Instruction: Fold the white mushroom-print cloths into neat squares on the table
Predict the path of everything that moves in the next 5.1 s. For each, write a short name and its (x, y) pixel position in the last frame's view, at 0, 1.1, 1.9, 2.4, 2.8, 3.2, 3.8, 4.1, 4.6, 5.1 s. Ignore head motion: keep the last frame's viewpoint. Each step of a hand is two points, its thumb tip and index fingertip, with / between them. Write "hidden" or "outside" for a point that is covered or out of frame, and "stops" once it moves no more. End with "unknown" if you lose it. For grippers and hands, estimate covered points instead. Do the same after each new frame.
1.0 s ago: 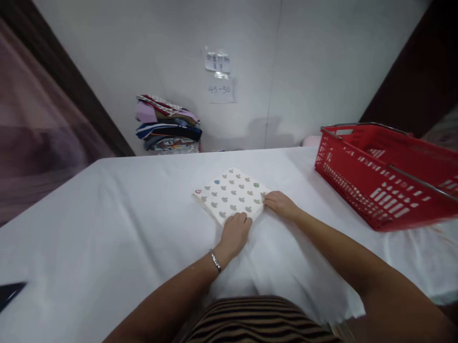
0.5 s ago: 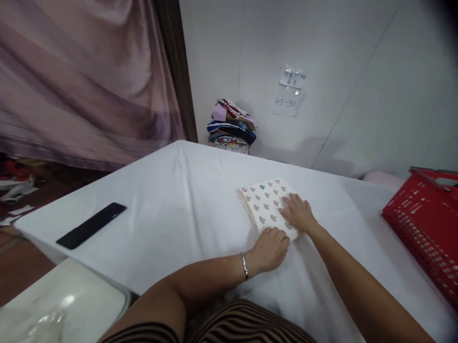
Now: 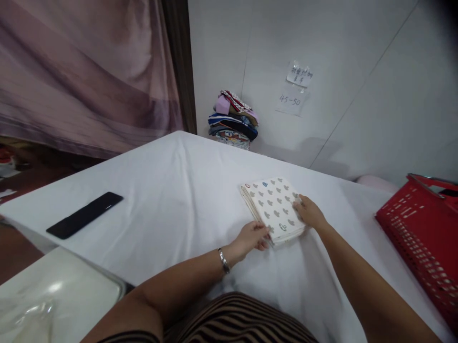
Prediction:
folded white mushroom-print cloth stack: (273, 209) (280, 208) (279, 206) (282, 205) (283, 205) (281, 205) (276, 212) (275, 214) (275, 212) (273, 217)
left hand: (270, 228)/(267, 231) (242, 196)/(240, 184) (241, 190)/(247, 188) (257, 187)/(260, 181) (259, 195)/(260, 187) (271, 199)/(269, 188) stops
right hand: (295, 203)/(295, 197) (271, 222)/(269, 208) (266, 239)/(260, 221) (265, 238)/(260, 222) (265, 240)/(259, 222) (263, 240)/(258, 222) (269, 183)/(271, 175) (268, 185)/(271, 178) (277, 172)/(282, 179) (272, 175)/(275, 177)

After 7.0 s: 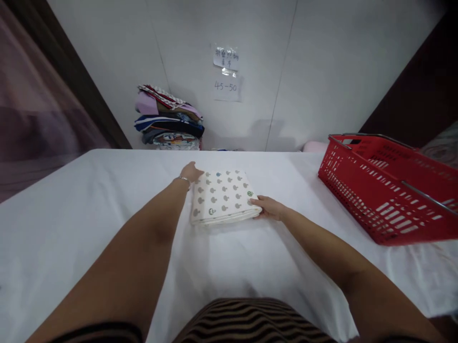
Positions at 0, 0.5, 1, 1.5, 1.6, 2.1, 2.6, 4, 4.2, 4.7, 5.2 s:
right hand: (252, 199)/(250, 200) (259, 211)/(257, 203) (257, 214)/(257, 202) (256, 215)/(256, 201) (256, 216)/(256, 201) (259, 206)/(258, 201) (256, 210)/(257, 203) (257, 210)/(259, 201) (258, 211)/(260, 199) (259, 211)/(261, 201) (260, 212)/(260, 205)

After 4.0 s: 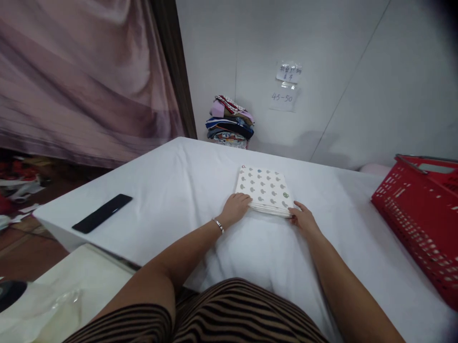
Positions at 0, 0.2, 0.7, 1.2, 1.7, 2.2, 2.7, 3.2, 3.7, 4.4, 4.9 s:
left hand: (247, 206)/(252, 201) (247, 205)/(253, 202) (236, 199)/(234, 201) (243, 196)/(238, 205) (243, 190)/(237, 200) (242, 193)/(235, 205) (239, 201)/(232, 210) (255, 197)/(253, 187) (257, 182)/(251, 174) (258, 176)/(251, 169) (255, 175)/(248, 169)
right hand: (287, 208)/(291, 201) (288, 209)/(292, 200) (289, 209)/(293, 202) (290, 210)/(291, 205) (289, 210)/(291, 204) (290, 210)/(291, 205) (291, 211)/(292, 206) (273, 203)/(276, 193) (269, 196)/(273, 188) (265, 182)/(270, 176) (265, 181)/(270, 175)

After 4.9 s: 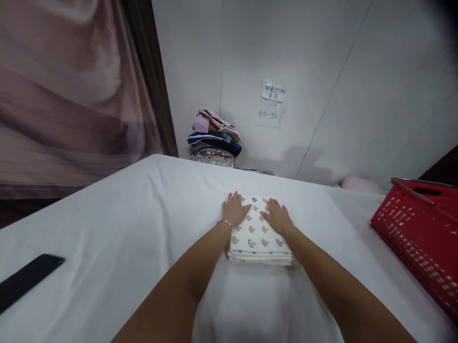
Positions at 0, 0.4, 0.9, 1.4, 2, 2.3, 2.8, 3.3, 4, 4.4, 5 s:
folded white mushroom-print cloth stack: (258, 229) (263, 228) (263, 228) (274, 230) (274, 228) (273, 225) (271, 226) stops
left hand: (250, 204)/(241, 195) (246, 201)/(235, 192) (241, 203)/(229, 198) (245, 215)/(235, 216) (255, 217)/(252, 206) (259, 228)/(260, 217) (295, 251)/(289, 249) (295, 248)/(295, 253) stops
right hand: (263, 212)/(266, 202) (282, 219)/(286, 211) (293, 243)/(295, 235) (311, 221)/(320, 218) (280, 236)/(286, 218) (262, 263)/(269, 238) (317, 242)/(315, 242) (307, 242)/(312, 248) (316, 236)/(316, 237) (316, 228)/(315, 219) (316, 226)/(312, 223)

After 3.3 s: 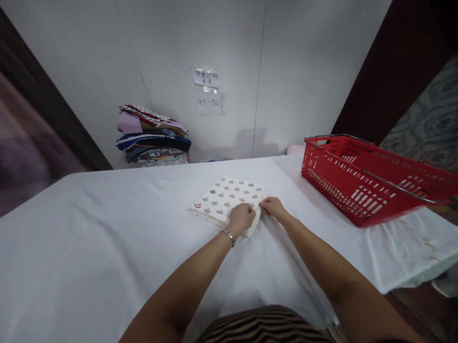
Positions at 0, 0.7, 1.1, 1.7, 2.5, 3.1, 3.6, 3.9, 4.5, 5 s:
left hand: (251, 212)/(252, 216) (254, 213)/(252, 216) (251, 212)/(251, 215) (252, 214)/(252, 217) (254, 214)/(254, 214) (256, 213)/(253, 213) (256, 213)/(253, 213) (259, 216)/(254, 213) (254, 210)/(253, 213) (252, 208)/(253, 213)
right hand: (260, 204)/(263, 207) (265, 198)/(266, 198) (265, 192)/(264, 185) (265, 190)/(262, 189) (267, 190)/(261, 189) (267, 193)/(264, 192) (262, 193)/(266, 194) (262, 194)/(267, 196) stops

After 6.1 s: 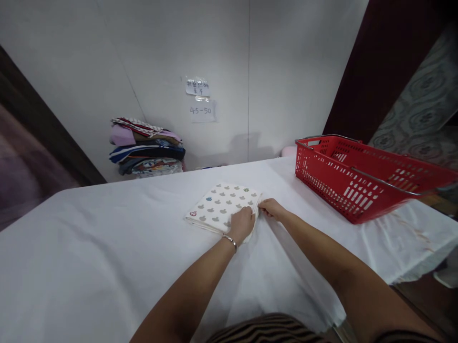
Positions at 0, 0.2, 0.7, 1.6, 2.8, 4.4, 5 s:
left hand: (254, 215)/(251, 216) (257, 217)/(251, 214) (253, 217)/(252, 215) (253, 234)/(255, 231) (199, 225)/(204, 214) (235, 238)/(237, 235) (236, 237)/(236, 240)
right hand: (257, 207)/(262, 208) (258, 206)/(262, 207) (260, 191)/(263, 196) (246, 212)/(245, 203) (242, 237)/(232, 229) (247, 229)/(237, 224) (248, 241)/(235, 232)

